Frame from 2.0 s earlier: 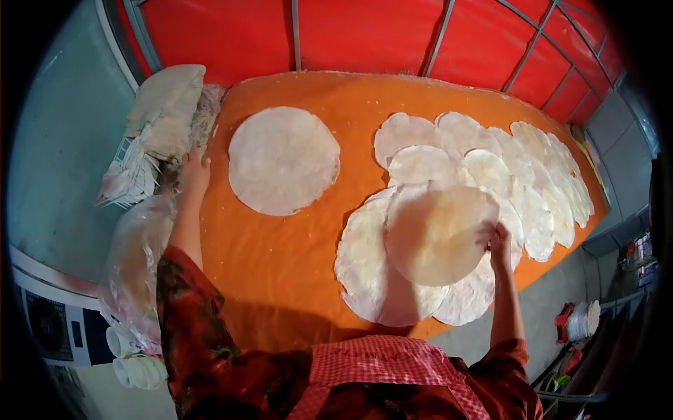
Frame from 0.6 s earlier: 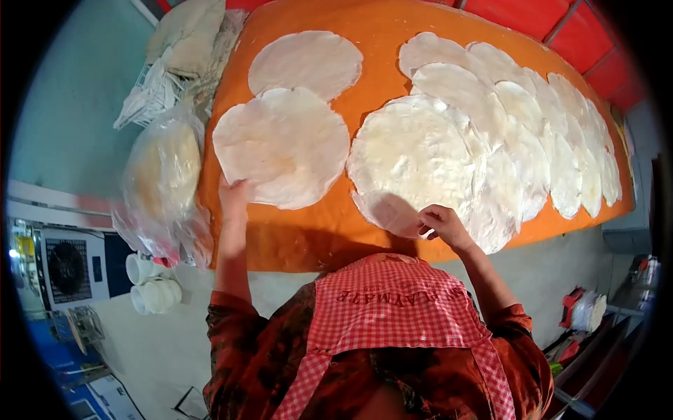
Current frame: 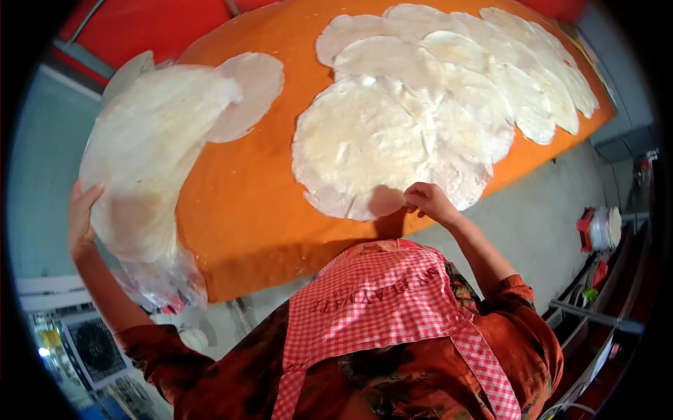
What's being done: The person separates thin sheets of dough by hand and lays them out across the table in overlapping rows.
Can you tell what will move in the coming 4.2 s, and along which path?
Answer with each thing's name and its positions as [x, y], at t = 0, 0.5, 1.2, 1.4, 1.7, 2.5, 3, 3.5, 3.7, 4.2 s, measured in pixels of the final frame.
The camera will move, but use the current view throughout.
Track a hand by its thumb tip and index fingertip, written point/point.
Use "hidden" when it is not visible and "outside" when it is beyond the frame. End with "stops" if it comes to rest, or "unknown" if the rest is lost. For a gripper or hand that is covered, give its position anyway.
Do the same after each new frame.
thin round dough sheet: [147, 157] [191, 187] stops
thin round dough sheet: [363, 147] [359, 147] [298, 151] [309, 172] [314, 168] [267, 191] [266, 194] [237, 210] stops
thin round dough sheet: hidden hidden hidden [341, 152] [341, 152] [341, 152] [320, 153] [324, 120] [306, 167] [327, 152]
left hand: [99, 183]/[100, 166] [214, 181]/[211, 173] [266, 219]/[287, 205] [277, 222]/[288, 208] [298, 203]/[290, 192] [224, 232]/[208, 220] [240, 240]/[219, 231] [230, 237]/[213, 227] [312, 207]/[307, 195] [329, 207]/[316, 184]
right hand: [409, 195]/[407, 199] [389, 214]/[382, 199] [309, 211]/[298, 198] [333, 230]/[329, 220] [378, 208]/[378, 209] [413, 158]/[414, 142] [390, 195]/[375, 179] [393, 149]/[376, 140] [344, 211]/[327, 194] [338, 208]/[332, 185]

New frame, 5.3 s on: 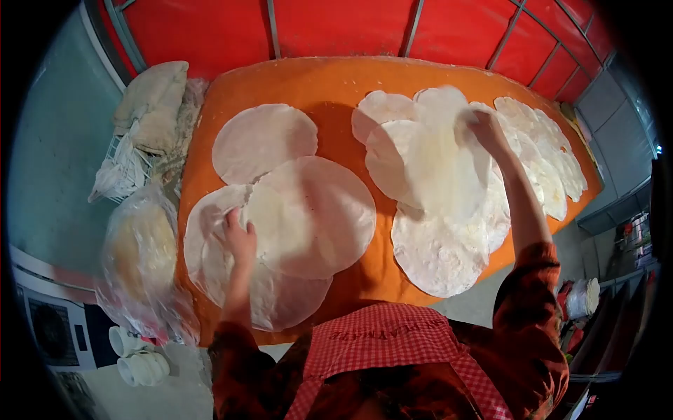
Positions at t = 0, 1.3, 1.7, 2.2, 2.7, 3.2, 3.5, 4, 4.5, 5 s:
thin round dough sheet: [447, 152] [301, 98] stops
thin round dough sheet: [310, 217] [279, 198] stops
thin round dough sheet: [397, 160] [408, 140] [348, 180] [352, 234] [353, 246] [361, 254] [385, 242] [398, 181] [338, 110] [326, 139]
thin round dough sheet: [381, 110] [381, 110] [381, 110] [381, 110] [381, 110] [381, 110] [381, 110] [381, 110] [381, 110] [407, 110]
left hand: [251, 223]/[243, 212] [362, 282]/[363, 274] [361, 283]/[361, 276] [300, 271]/[316, 264] [318, 277]/[316, 273] [327, 291]/[315, 280] [343, 272]/[328, 259] [382, 127]/[375, 111] [287, 132]/[284, 125] [289, 170]/[276, 164]
right hand: [468, 125]/[464, 121] [408, 146]/[407, 147] [351, 199]/[341, 198] [366, 267]/[352, 267] [367, 302]/[359, 296] [389, 288]/[387, 282] [390, 311]/[383, 280] [441, 264]/[441, 246] [447, 188]/[446, 184] [434, 136]/[433, 140]

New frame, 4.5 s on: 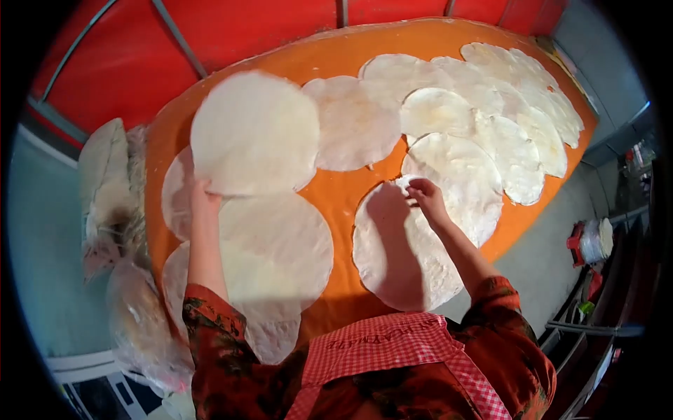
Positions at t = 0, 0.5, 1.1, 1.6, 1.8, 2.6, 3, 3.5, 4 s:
thin round dough sheet: [256, 133] [259, 165] stops
thin round dough sheet: [352, 123] [343, 114] [328, 63] [357, 216] [355, 221] [350, 257] [332, 286] [337, 273] [343, 207]
thin round dough sheet: [410, 244] [410, 244] [410, 244] [410, 244] [410, 244] [428, 247] [421, 245] [474, 230] [511, 237]
left hand: [208, 181]/[206, 171] [230, 212]/[218, 208] [241, 213]/[226, 208] [292, 275]/[305, 272] [321, 271]/[314, 266] [343, 318]/[326, 307] [292, 327]/[287, 307] [303, 312]/[293, 295] [324, 238]/[309, 202]
right hand: [411, 190]/[410, 183] [386, 122]/[386, 126] [380, 11]/[372, 8] [419, 225]/[410, 224] [413, 229]/[405, 226] [479, 270]/[477, 271] [471, 263]/[469, 265] [528, 221]/[520, 216] [559, 230]/[553, 221]

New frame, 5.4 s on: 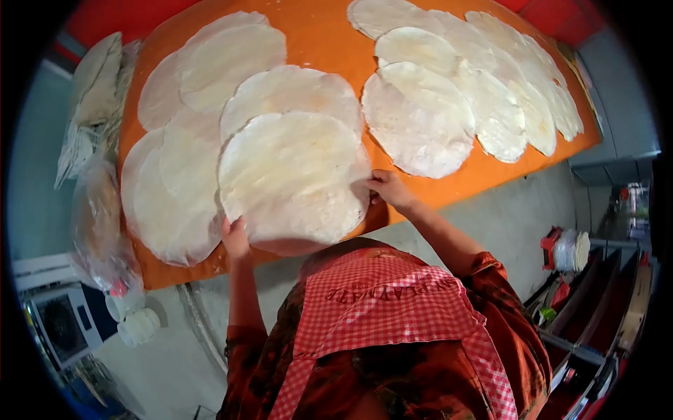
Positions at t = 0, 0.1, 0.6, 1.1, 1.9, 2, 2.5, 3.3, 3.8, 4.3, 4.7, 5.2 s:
thin round dough sheet: [417, 121] [417, 121] [432, 121] [423, 118] [312, 89] [312, 89] [306, 91] [314, 70] stops
thin round dough sheet: [415, 47] [415, 47] [415, 47] [415, 47] [415, 47] [415, 47] [415, 47] [428, 65] [448, 64] [480, 53] [479, 66] [460, 80]
thin round dough sheet: hidden hidden hidden hidden hidden hidden hidden hidden [436, 96] [426, 92] [445, 92] [385, 133]
left hand: [241, 217]/[237, 210] [237, 217]/[234, 210] [311, 197]/[304, 188] [415, 133]/[408, 128] [390, 152]/[394, 155] [357, 150]/[359, 149] [265, 121]/[263, 120] [350, 139]/[347, 138] [409, 95]/[394, 81] [398, 74]/[394, 63] [435, 59]/[432, 56] [357, 166]/[348, 160]
right hand: [366, 182]/[363, 184] [365, 183]/[363, 185] [462, 163]/[464, 161] [483, 162]/[476, 165] [395, 75]/[393, 79] [397, 89]/[396, 93] [407, 121]/[406, 126] [432, 64]/[432, 62] [471, 49]/[471, 48] [520, 55]/[517, 56] [523, 67]/[521, 66] [496, 47]/[493, 46]

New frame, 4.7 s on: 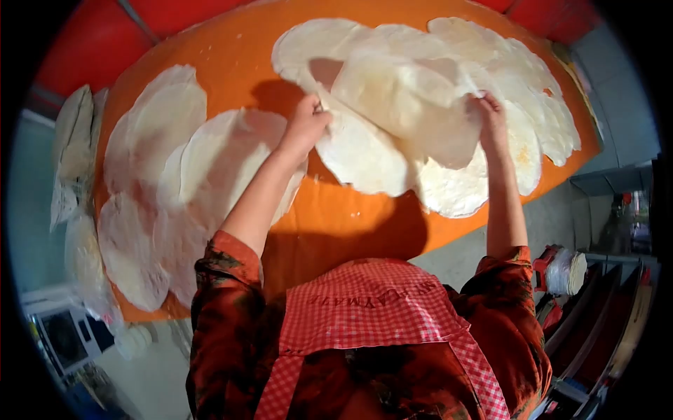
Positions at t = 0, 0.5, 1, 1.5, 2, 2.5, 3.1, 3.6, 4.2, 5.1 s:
thin round dough sheet: [410, 105] [379, 132] [269, 21] [229, 106] [234, 96] [236, 100] [214, 77] [217, 66] stops
thin round dough sheet: [360, 149] [297, 200] [288, 210] stops
thin round dough sheet: [318, 49] [318, 49] [318, 49] [318, 49] [318, 49] [318, 49] [324, 48] [329, 34] [332, 90] [349, 90]
left hand: [327, 118]/[325, 113] [253, 249]/[244, 243] [241, 265]/[225, 255] [230, 276]/[212, 268] [228, 171]/[216, 166] [203, 133]/[200, 138] [161, 102]/[164, 104] [245, 124]/[243, 120] [282, 121]/[289, 122] [306, 97]/[314, 94]
right hand: [474, 98]/[470, 96] [427, 76]/[423, 76] outside [276, 129]/[261, 115] [322, 92]/[322, 78] [309, 91]/[313, 76] [310, 88]/[310, 76] [331, 52]/[327, 51] [376, 80]/[371, 86] [379, 86]/[373, 95]

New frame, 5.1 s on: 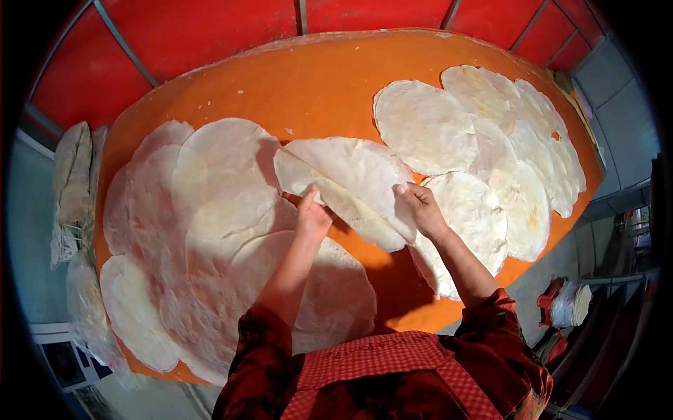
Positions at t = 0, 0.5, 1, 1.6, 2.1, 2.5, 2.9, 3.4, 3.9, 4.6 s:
thin round dough sheet: [363, 181] [447, 152] [446, 173] [360, 108] [327, 185] stops
thin round dough sheet: [331, 199] [328, 189] [286, 153] [272, 153] stops
thin round dough sheet: [463, 229] [463, 229] [463, 229] [463, 229] [463, 229] [463, 229] [513, 271] [507, 259] [480, 274] [424, 202]
thin round dough sheet with browned spots: hidden hidden hidden hidden hidden hidden hidden [462, 268] [381, 294] [388, 295]
left hand: [316, 189]/[325, 182] [277, 198]/[275, 190] [222, 147]/[215, 136] [214, 321]/[208, 315] [256, 356]/[252, 351] [310, 356]/[306, 350] [435, 314]/[426, 306] [457, 266]/[454, 264] [332, 321]/[327, 321] [327, 324]/[322, 323]
right hand: [399, 189]/[391, 195] [501, 184]/[494, 183] [495, 190]/[488, 190] [377, 193]/[373, 184] [356, 291]/[351, 277] [442, 294]/[445, 279] [461, 292]/[462, 283] [505, 253]/[504, 252] [526, 234]/[523, 234] [454, 249]/[443, 237]

